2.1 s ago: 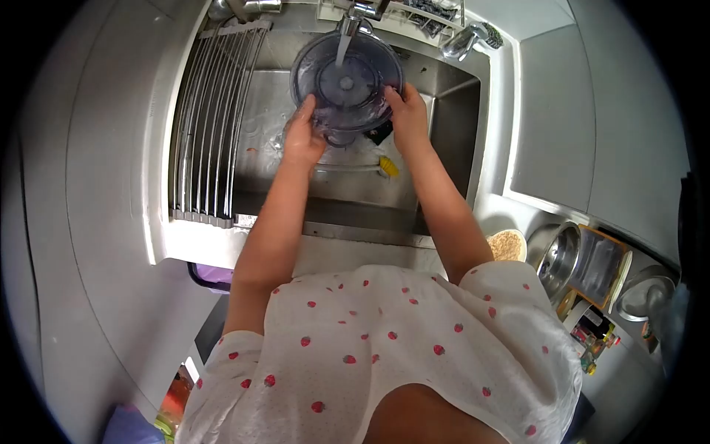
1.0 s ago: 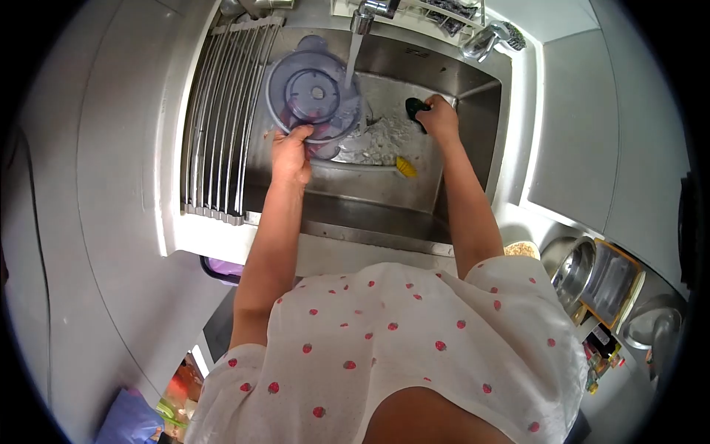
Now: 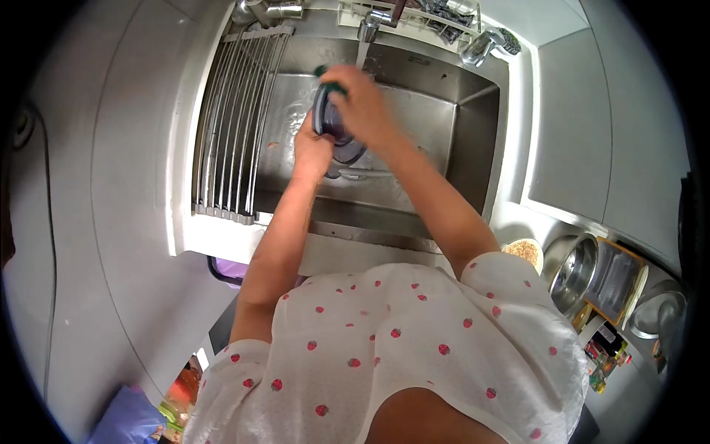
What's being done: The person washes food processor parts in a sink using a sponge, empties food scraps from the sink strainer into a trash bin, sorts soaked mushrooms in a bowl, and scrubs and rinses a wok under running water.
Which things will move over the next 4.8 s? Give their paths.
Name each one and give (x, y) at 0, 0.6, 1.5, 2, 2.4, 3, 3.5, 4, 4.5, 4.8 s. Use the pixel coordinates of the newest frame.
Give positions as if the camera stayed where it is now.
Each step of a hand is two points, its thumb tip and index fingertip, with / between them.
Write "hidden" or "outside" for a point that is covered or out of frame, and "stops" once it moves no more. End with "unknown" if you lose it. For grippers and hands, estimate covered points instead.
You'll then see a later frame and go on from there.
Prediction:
translucent blue food processor lid: (331, 120) (333, 120) (291, 94) (304, 87) (351, 95) (351, 91) (335, 118) (355, 119) (355, 121) (356, 105)
dark green sponge: (328, 82) (337, 72) (354, 122) (339, 117) (412, 107) (415, 114) (321, 90) (362, 78) (328, 112) (320, 124)
left hand: (329, 140)/(331, 109) (327, 135)/(326, 105) (279, 127)/(256, 91) (300, 119)/(272, 90) (328, 117)/(324, 92) (338, 115)/(329, 95) (351, 133)/(344, 105) (339, 131)/(336, 105) (306, 103)/(330, 104) (288, 96)/(327, 98)
right hand: (335, 101)/(329, 84) (343, 91)/(340, 70) (362, 127)/(355, 109) (353, 129)/(341, 109) (406, 86)/(403, 75) (418, 111)/(435, 97) (330, 99)/(326, 86) (361, 72)/(363, 58) (333, 102)/(327, 91) (323, 132)/(315, 121)

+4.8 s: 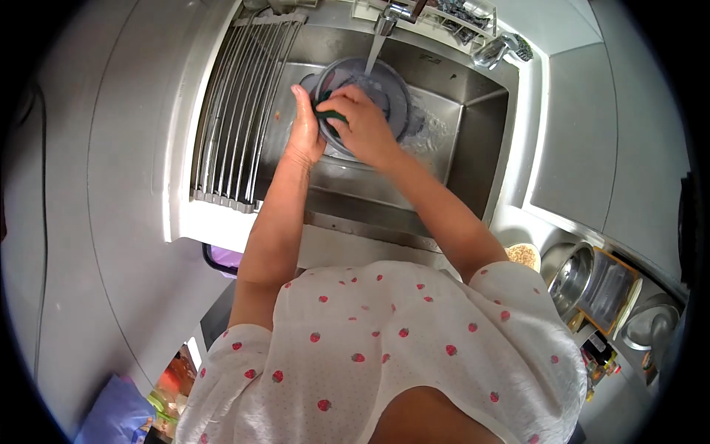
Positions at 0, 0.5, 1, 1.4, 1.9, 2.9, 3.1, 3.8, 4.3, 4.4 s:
translucent blue food processor lid: (366, 98) (358, 106) (338, 101) (346, 86) (343, 99) (345, 79) (356, 82) (356, 97) (354, 114) (354, 104)
dark green sponge: (330, 114) (374, 77) (336, 74) (331, 118) (368, 92) (412, 99) (382, 71) (375, 67) hidden hidden
left hand: (298, 84)/(336, 89) (307, 89)/(332, 83) (283, 85)/(313, 79) (283, 84)/(310, 74) (283, 89)/(307, 78) (323, 100)/(320, 86) (339, 101)/(335, 85) (343, 112)/(328, 81) (339, 120)/(331, 92) (332, 116)/(328, 92)
right hand: (332, 122)/(324, 111) (375, 83)/(375, 70) (353, 93)/(341, 81) (344, 124)/(336, 111) (381, 99)/(377, 88) (416, 93)/(421, 89) (387, 81)/(392, 64) (373, 77)/(375, 58) (337, 77)/(332, 56) (369, 61)/(369, 41)

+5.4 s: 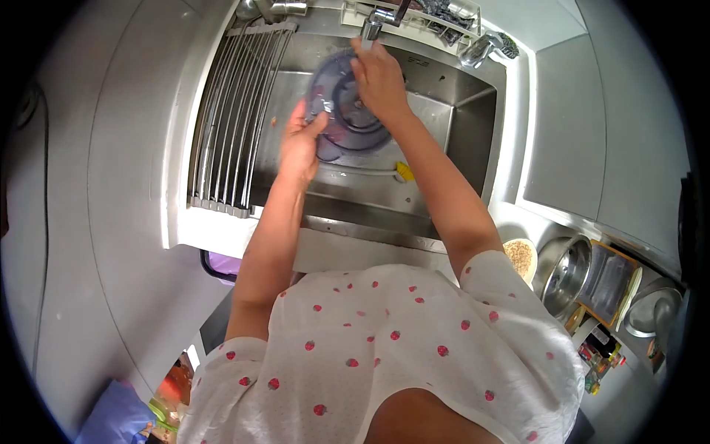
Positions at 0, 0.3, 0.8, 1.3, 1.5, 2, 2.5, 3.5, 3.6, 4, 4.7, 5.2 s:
translucent blue food processor lid: (349, 104) (371, 101) (326, 78) (339, 74) (341, 93) (337, 95) (332, 93) (372, 92) (375, 90) (347, 82) (362, 83) (345, 88)
dark green sponge: hidden (314, 80) (383, 98) (354, 121) (384, 70) (388, 88) (374, 105) (419, 110) (416, 110) (379, 116) (434, 128) (434, 128)
left hand: (328, 113)/(327, 96) (313, 105)/(322, 93) (290, 101)/(294, 88) (306, 107)/(308, 92) (305, 117)/(308, 102) (320, 113)/(319, 97) (306, 113)/(307, 98) (319, 79)/(326, 90) (325, 84)/(326, 95) (328, 102)/(322, 87) (316, 76)/(315, 83) (305, 90)/(311, 88)
right hand: (354, 67)/(357, 47) (311, 96)/(309, 74) (373, 118)/(376, 107) (349, 147)/(346, 134) (383, 82)/(389, 64) (354, 92)/(353, 73) (348, 127)/(338, 113) (412, 95)/(410, 89) (414, 96)/(413, 89) (390, 95)/(385, 91) (394, 92)/(389, 87) (386, 92)/(380, 87)

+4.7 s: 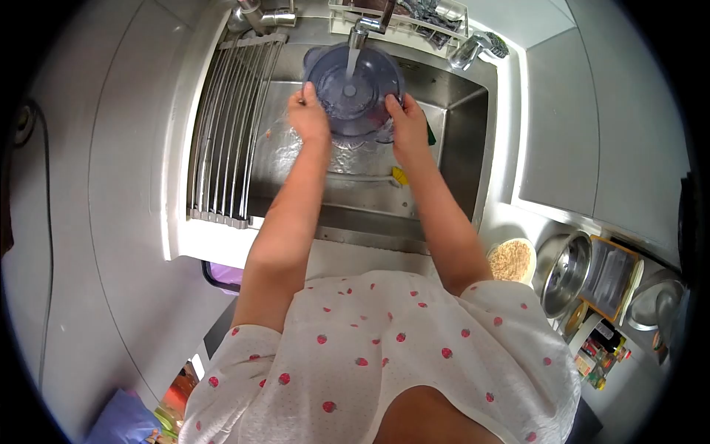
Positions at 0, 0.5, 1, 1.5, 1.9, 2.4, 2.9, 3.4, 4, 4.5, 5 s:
translucent blue food processor lid: (353, 91) (336, 97) (346, 84) (345, 93) (326, 80) (323, 94) (343, 90) (333, 113) (335, 99) (358, 90) (325, 104)
left hand: (307, 86)/(307, 93) (296, 101)/(303, 99) (306, 98)/(324, 106) (316, 109)/(318, 99) (335, 118)/(331, 108) (334, 128)/(330, 111) (311, 103)/(313, 102) (307, 127)/(314, 130) (315, 129)/(313, 129) (324, 131)/(323, 132) (279, 119)/(285, 122)
right hand: (384, 99)/(379, 94) (376, 100)/(370, 95) (375, 117)/(375, 105) (395, 115)/(404, 105) (359, 105)/(360, 98) (356, 101)/(373, 106) (375, 98)/(381, 95) (370, 110)/(370, 106) (372, 112)/(370, 107) (396, 106)/(394, 104) (365, 135)/(355, 111)

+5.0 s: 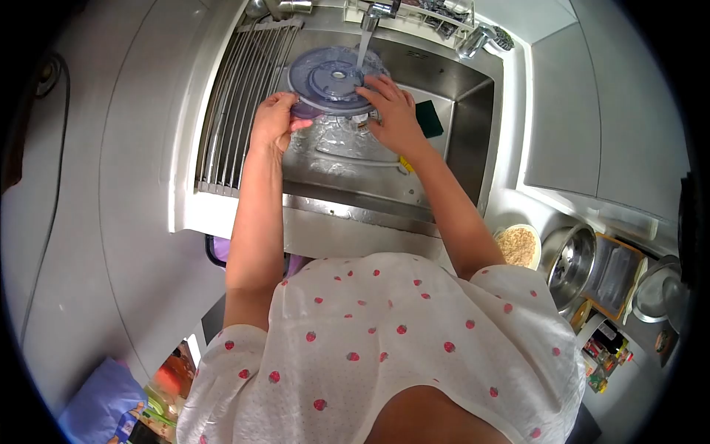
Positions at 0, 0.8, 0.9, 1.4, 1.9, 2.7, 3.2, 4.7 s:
translucent blue food processor lid: (337, 80) (347, 85) (337, 81) (385, 86) (337, 79) (352, 80) (345, 88) (332, 93)
left hand: (293, 93)/(298, 96) (304, 94)/(308, 94) (295, 94)/(299, 94) (346, 107)/(348, 106) (294, 98)/(296, 91) (310, 93)/(310, 86) (294, 90)/(299, 96) (318, 124)/(319, 109)
right hand: (374, 111)/(365, 87) (392, 86)/(384, 79) (383, 78)/(377, 73) (419, 76)/(414, 72) (378, 83)/(372, 78) (397, 89)/(394, 83) (390, 97)/(389, 97) (374, 75)/(361, 91)

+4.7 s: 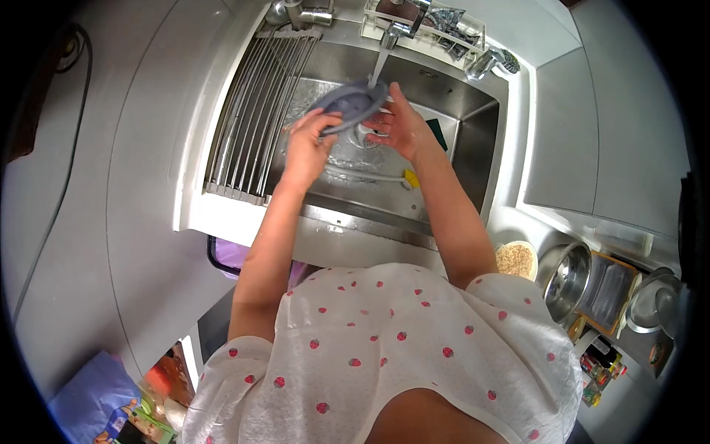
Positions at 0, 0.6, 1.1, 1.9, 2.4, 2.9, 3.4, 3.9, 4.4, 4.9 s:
translucent blue food processor lid: (346, 107) (371, 90) (380, 94) (243, 82) (244, 89) stops
white food processor blade: (364, 132) (364, 132) (364, 132) (364, 132) (366, 115) (360, 110) (363, 98) (360, 84) (367, 73) (368, 67)
left hand: (333, 135)/(335, 121) (333, 109)/(335, 106) (344, 120)/(346, 125) (215, 112)/(208, 109) (223, 128)/(196, 132) (211, 132)/(200, 127) (202, 150)/(194, 141) (222, 154)/(221, 144) (211, 164)/(209, 154) (215, 158)/(213, 148)
right hand: (389, 92)/(375, 107) (404, 111)/(401, 98) (409, 101)/(411, 103) (394, 158)/(394, 160) (376, 132)/(379, 125) (377, 117)/(380, 114) (385, 99)/(382, 101) (395, 103)/(389, 105) (394, 101)/(387, 99) (387, 100)/(381, 97)

